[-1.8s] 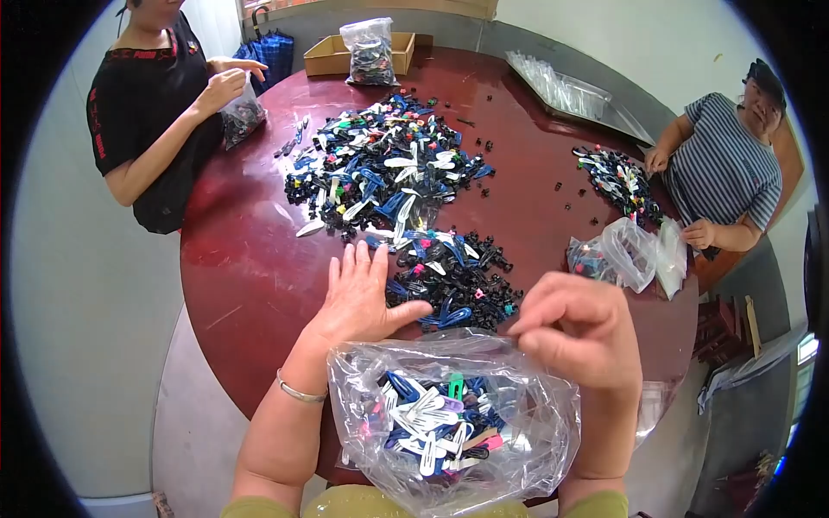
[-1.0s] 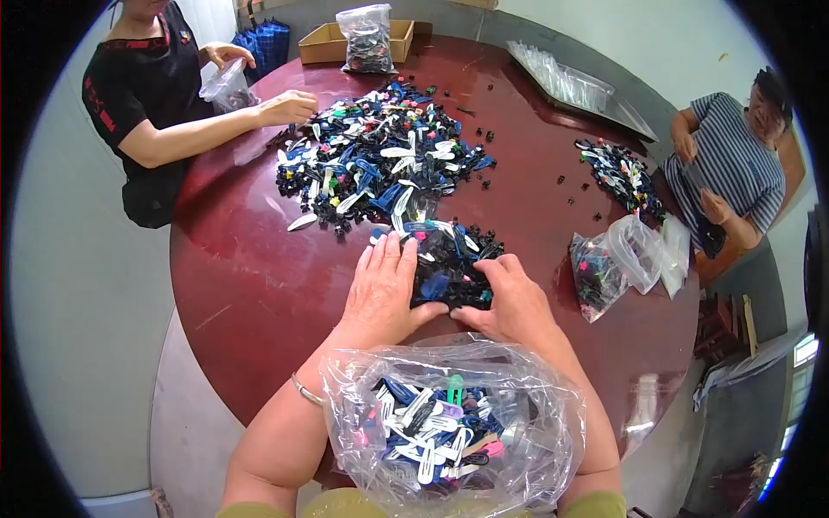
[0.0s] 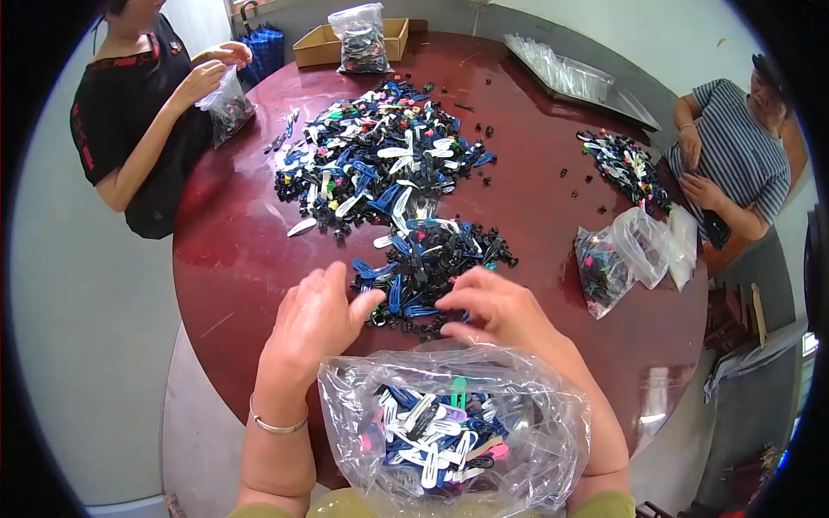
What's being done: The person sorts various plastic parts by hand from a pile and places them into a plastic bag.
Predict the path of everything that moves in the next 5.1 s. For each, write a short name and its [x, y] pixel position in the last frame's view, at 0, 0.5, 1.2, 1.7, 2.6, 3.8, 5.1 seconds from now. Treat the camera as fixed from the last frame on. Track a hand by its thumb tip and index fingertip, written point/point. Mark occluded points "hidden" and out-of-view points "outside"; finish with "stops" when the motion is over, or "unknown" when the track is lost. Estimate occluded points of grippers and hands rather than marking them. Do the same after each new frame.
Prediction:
left hand: [368, 305]/[342, 280] [407, 318]/[398, 274] [414, 286]/[418, 256] [415, 289]/[423, 262] [411, 294]/[410, 276] [418, 296]/[417, 278] [405, 291]/[394, 268]
right hand: [451, 332]/[445, 305] [442, 329]/[432, 299] [459, 290]/[460, 259] [463, 299]/[446, 276] [465, 303]/[461, 292] [460, 303]/[461, 289] [530, 298]/[536, 253]

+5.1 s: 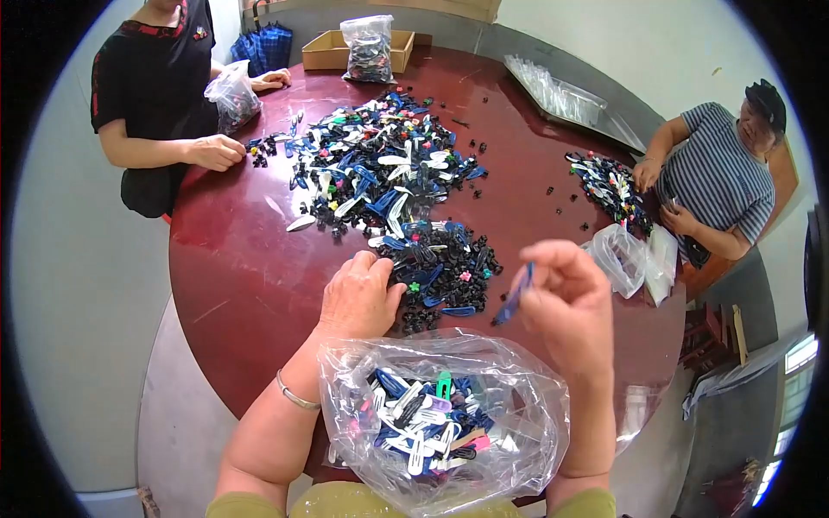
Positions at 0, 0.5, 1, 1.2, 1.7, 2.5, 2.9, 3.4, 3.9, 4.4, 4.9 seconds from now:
blue snap hair clip: hidden hidden hidden hidden hidden hidden hidden hidden [424, 284] [466, 261] hidden
left hand: [397, 289]/[388, 267] [401, 297]/[401, 280] [405, 300]/[401, 289] [402, 296]/[397, 289] [397, 275]/[394, 271] [418, 285]/[413, 272] [416, 314]/[380, 276] [415, 296]/[401, 269] [412, 299]/[407, 271] [429, 316]/[408, 259] [437, 310]/[401, 238]
right hand: [515, 291]/[521, 252] [448, 291]/[440, 274] [450, 289]/[450, 281] [456, 287]/[457, 284] [516, 334]/[513, 319] [471, 281]/[472, 271] [496, 318]/[499, 308] [437, 309]/[442, 284] [438, 300]/[440, 286] [479, 258]/[477, 255] [508, 295]/[503, 282]

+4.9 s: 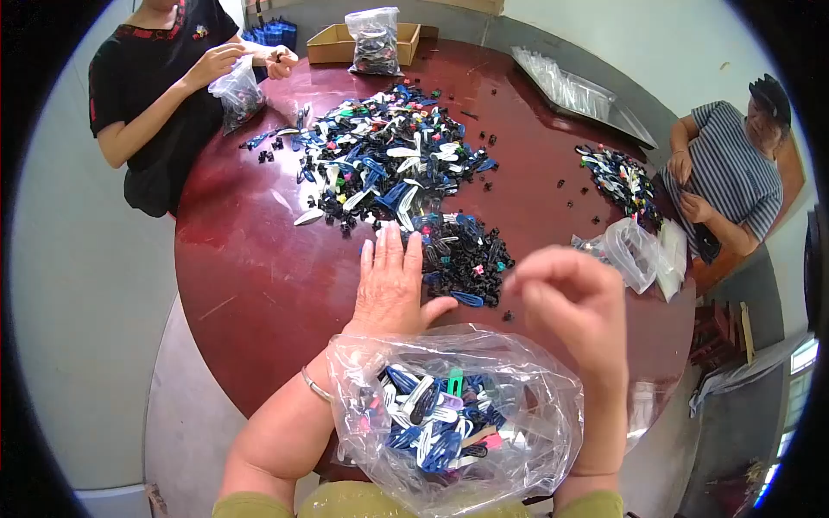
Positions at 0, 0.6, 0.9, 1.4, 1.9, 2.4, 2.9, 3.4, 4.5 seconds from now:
small heap of mostly black hair clips: [453, 259] [444, 260] [438, 258] [437, 266] [444, 267] [453, 267] [453, 267] [453, 267] [468, 261]
left hand: [448, 304]/[412, 231] [409, 264]/[364, 219] [417, 271]/[399, 230] [419, 278]/[420, 252] [428, 290]/[432, 265] [439, 288]/[438, 271] [432, 278]/[432, 273] [431, 274]/[429, 267] [454, 284]/[441, 228]
right hand: [523, 290]/[519, 276] [447, 329]/[458, 319] [450, 296]/[449, 272] [453, 283]/[449, 252] [461, 281]/[459, 262] [515, 264]/[513, 254] [477, 273]/[475, 263] [471, 279]/[473, 273] [488, 274]/[500, 242]

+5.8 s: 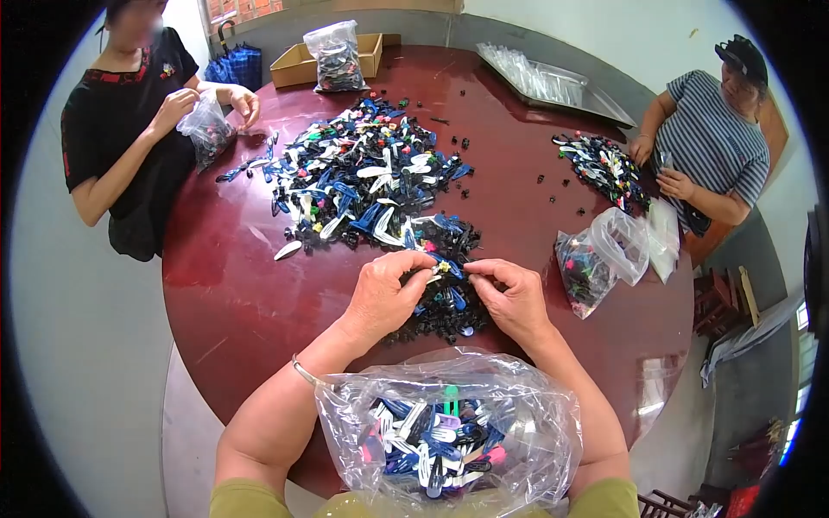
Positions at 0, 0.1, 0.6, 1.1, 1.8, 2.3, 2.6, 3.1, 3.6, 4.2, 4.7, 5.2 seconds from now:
white snap hair clip: hidden hidden hidden hidden [432, 280] [446, 286] [452, 267] hidden hidden hidden hidden hidden
left hand: [426, 273]/[430, 262] [421, 270]/[429, 261] [421, 277]/[418, 264] [428, 287]/[422, 282] [421, 284]/[418, 276] [435, 289]/[435, 283] [426, 282]/[427, 263] [418, 285]/[415, 278] [418, 289]/[415, 282] [417, 274]/[414, 269] stops
right hand: [475, 277]/[470, 265] [477, 275]/[471, 266] [506, 277]/[505, 259] [458, 284]/[469, 272] [502, 272]/[504, 286] [456, 292]/[457, 281] [478, 276]/[478, 270] [483, 295]/[485, 292] [480, 287]/[484, 285] [471, 299]/[473, 296] [460, 291]/[469, 292] [503, 333]/[512, 335]

